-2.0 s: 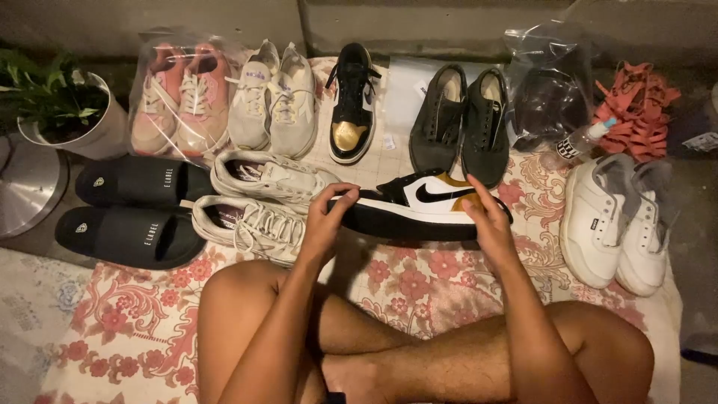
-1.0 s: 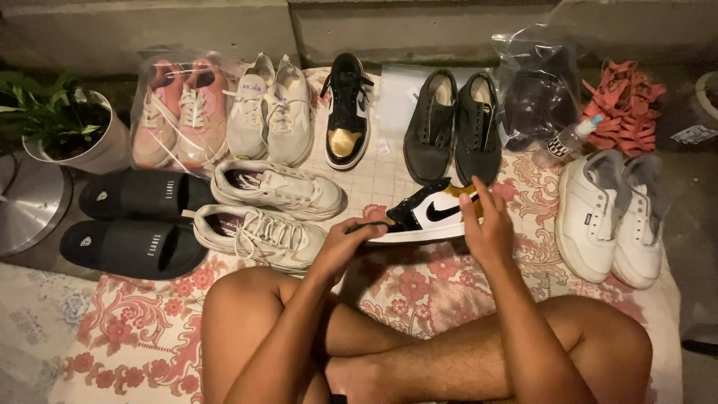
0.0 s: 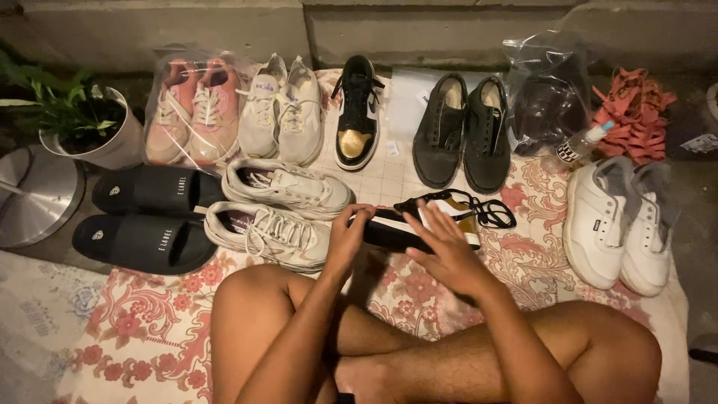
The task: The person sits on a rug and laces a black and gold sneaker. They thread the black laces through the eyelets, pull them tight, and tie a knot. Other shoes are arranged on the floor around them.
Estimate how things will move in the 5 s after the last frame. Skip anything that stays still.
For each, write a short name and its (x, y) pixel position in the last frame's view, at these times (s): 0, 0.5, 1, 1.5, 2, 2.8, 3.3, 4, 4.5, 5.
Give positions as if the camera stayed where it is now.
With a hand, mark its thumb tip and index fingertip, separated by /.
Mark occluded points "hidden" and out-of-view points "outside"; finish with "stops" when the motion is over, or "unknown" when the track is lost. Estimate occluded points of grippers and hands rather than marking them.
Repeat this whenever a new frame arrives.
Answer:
black, white and gold sneaker: (413, 224) (418, 225) (435, 236) (469, 230) (485, 218) (415, 203) (413, 222) (435, 215) (438, 228) (454, 232)
left hand: (371, 212)/(375, 208) (387, 211)/(388, 197) (442, 267)/(437, 210) (446, 283)/(448, 240) (434, 269)/(422, 233) (380, 216)/(370, 208) (420, 252)/(382, 212) (426, 246)/(421, 202) (385, 220)/(384, 211) (397, 217)/(386, 223)
right hand: (406, 251)/(405, 214) (403, 263)/(419, 194) (417, 258)/(453, 214) (505, 234)/(522, 200) (553, 198)/(574, 199) (471, 207)/(489, 204) (438, 257)/(448, 202) (454, 236)/(465, 187) (476, 239)/(466, 222) (502, 208)/(509, 215)

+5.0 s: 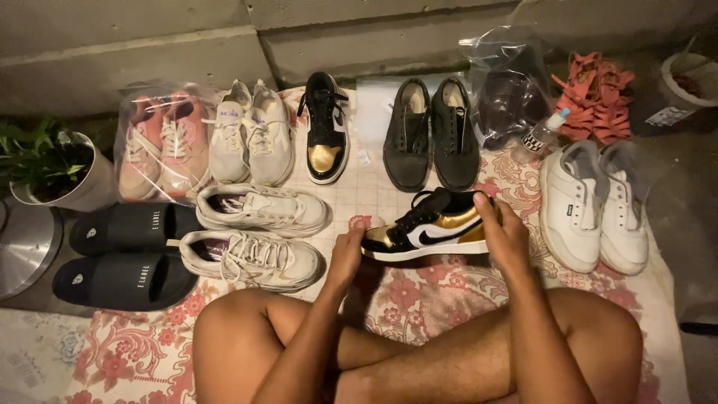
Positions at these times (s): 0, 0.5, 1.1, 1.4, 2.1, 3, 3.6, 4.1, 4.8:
black, white and gold sneaker: (429, 229) (432, 254) (392, 210) (379, 220) (372, 215) (369, 217) (369, 214) (372, 216) (379, 219)
black shoelace: (424, 198) (424, 198) (424, 198) (424, 198) (424, 198) (424, 198) (424, 198) (424, 198) (438, 211)
left hand: (370, 221)/(365, 228) (393, 247)/(402, 252) (391, 243)/(353, 216) (402, 254)/(365, 236) (394, 240)/(351, 231) (387, 237)/(350, 218) (379, 234)/(351, 220) (374, 229)/(348, 225) (374, 225)/(360, 202)
right hand: (470, 200)/(482, 206) (495, 229)/(473, 200) (377, 266)/(394, 231) (381, 288)/(396, 249) (386, 278)/(395, 224) (384, 271)/(397, 221) (389, 282)/(399, 234) (390, 284)/(401, 230) (453, 219)/(454, 215)

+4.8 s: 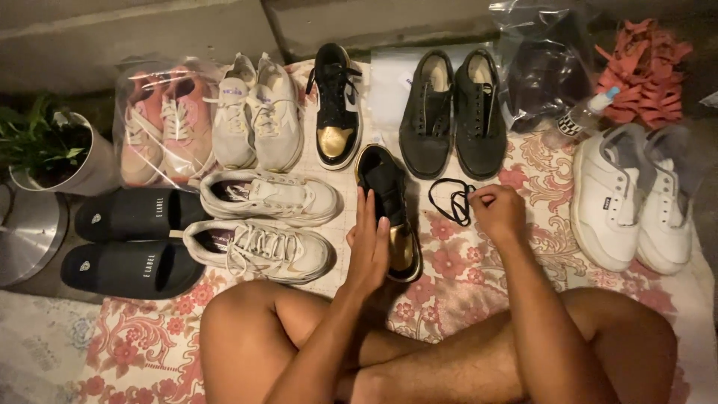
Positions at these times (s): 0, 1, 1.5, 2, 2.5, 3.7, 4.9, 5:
black, white and gold sneaker: (390, 212) (382, 228) stops
black shoelace: (458, 201) (481, 212) (474, 211) (477, 221) (477, 219) (429, 218) (453, 229) (411, 231)
left hand: (385, 215)/(371, 187) (386, 229)/(393, 230) (366, 224)/(375, 230) (397, 255)/(395, 266) (367, 240)/(369, 253) (225, 203)/(238, 212) (355, 230)/(357, 230) (330, 220)/(334, 218)
right hand: (471, 202)/(473, 198) (408, 234)/(409, 235) (378, 267)/(379, 267) (397, 244)/(389, 239) (407, 253)/(405, 262) (493, 217)/(487, 224) (415, 249)/(408, 257) (426, 237)/(420, 243)

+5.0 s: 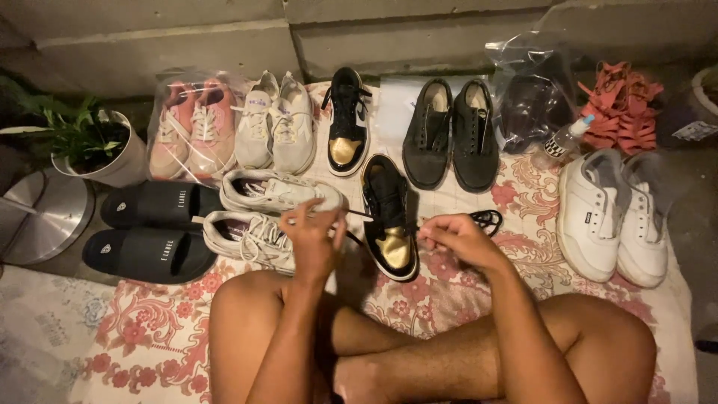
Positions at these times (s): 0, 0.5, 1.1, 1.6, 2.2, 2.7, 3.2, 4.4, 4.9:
black shoelace: (413, 227) (391, 227) (366, 221) (344, 228) (327, 237) (323, 238) (341, 226) (336, 225) (333, 242)
left hand: (342, 213)/(346, 212) (317, 225)/(308, 206) (337, 221)/(342, 217) (263, 211)/(264, 201) (396, 248)/(394, 255) (379, 240)/(381, 253) (302, 204)/(314, 185) (276, 208)/(280, 220) (320, 221)/(321, 218)
right hand: (425, 233)/(420, 239) (440, 230)/(434, 239) (424, 234)/(418, 245) (445, 231)/(438, 240) (403, 255)/(403, 269) (405, 251)/(403, 264) (460, 219)/(452, 230) (476, 206)/(476, 208) (422, 237)/(419, 238)

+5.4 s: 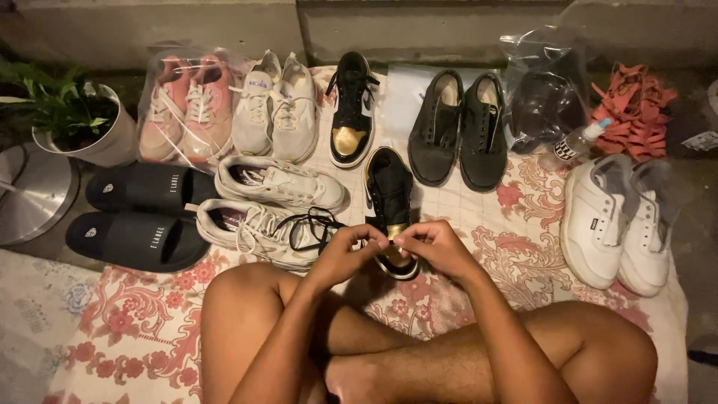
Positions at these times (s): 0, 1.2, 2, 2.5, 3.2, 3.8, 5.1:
left hand: (384, 247)/(386, 248) (388, 242)/(387, 239) (389, 241)/(391, 243) (385, 239)/(389, 244) (381, 242)/(389, 242) (385, 247)/(389, 247) (382, 265)/(382, 269)
right hand: (400, 244)/(396, 248) (404, 235)/(403, 246) (403, 242)/(400, 237) (424, 241)/(419, 238) (407, 246)/(405, 223) (396, 241)/(396, 243) (444, 257)/(434, 234)

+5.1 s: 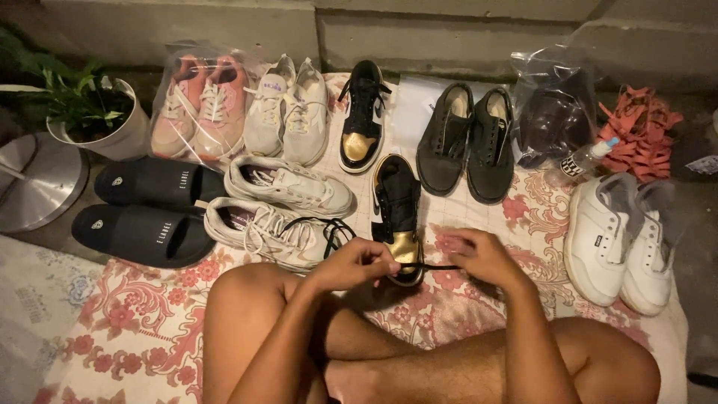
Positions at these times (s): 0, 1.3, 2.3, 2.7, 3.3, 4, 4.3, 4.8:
black shoelace: (334, 238) (369, 226) (431, 261) (490, 260) (419, 230) (387, 236) (382, 257) (429, 261)
left hand: (392, 269)/(393, 274) (226, 219)/(230, 237) (387, 261)/(385, 265) (399, 267)/(395, 270) (278, 217)/(281, 228) (150, 214)/(166, 228) (171, 224)/(177, 229) (405, 252)/(394, 270)
right hand: (452, 265)/(443, 242) (486, 239)/(483, 238) (437, 227)/(426, 223) (409, 259)/(408, 263) (473, 240)/(470, 238) (466, 237)/(462, 244) (415, 255)/(414, 259) (403, 254)/(402, 257)

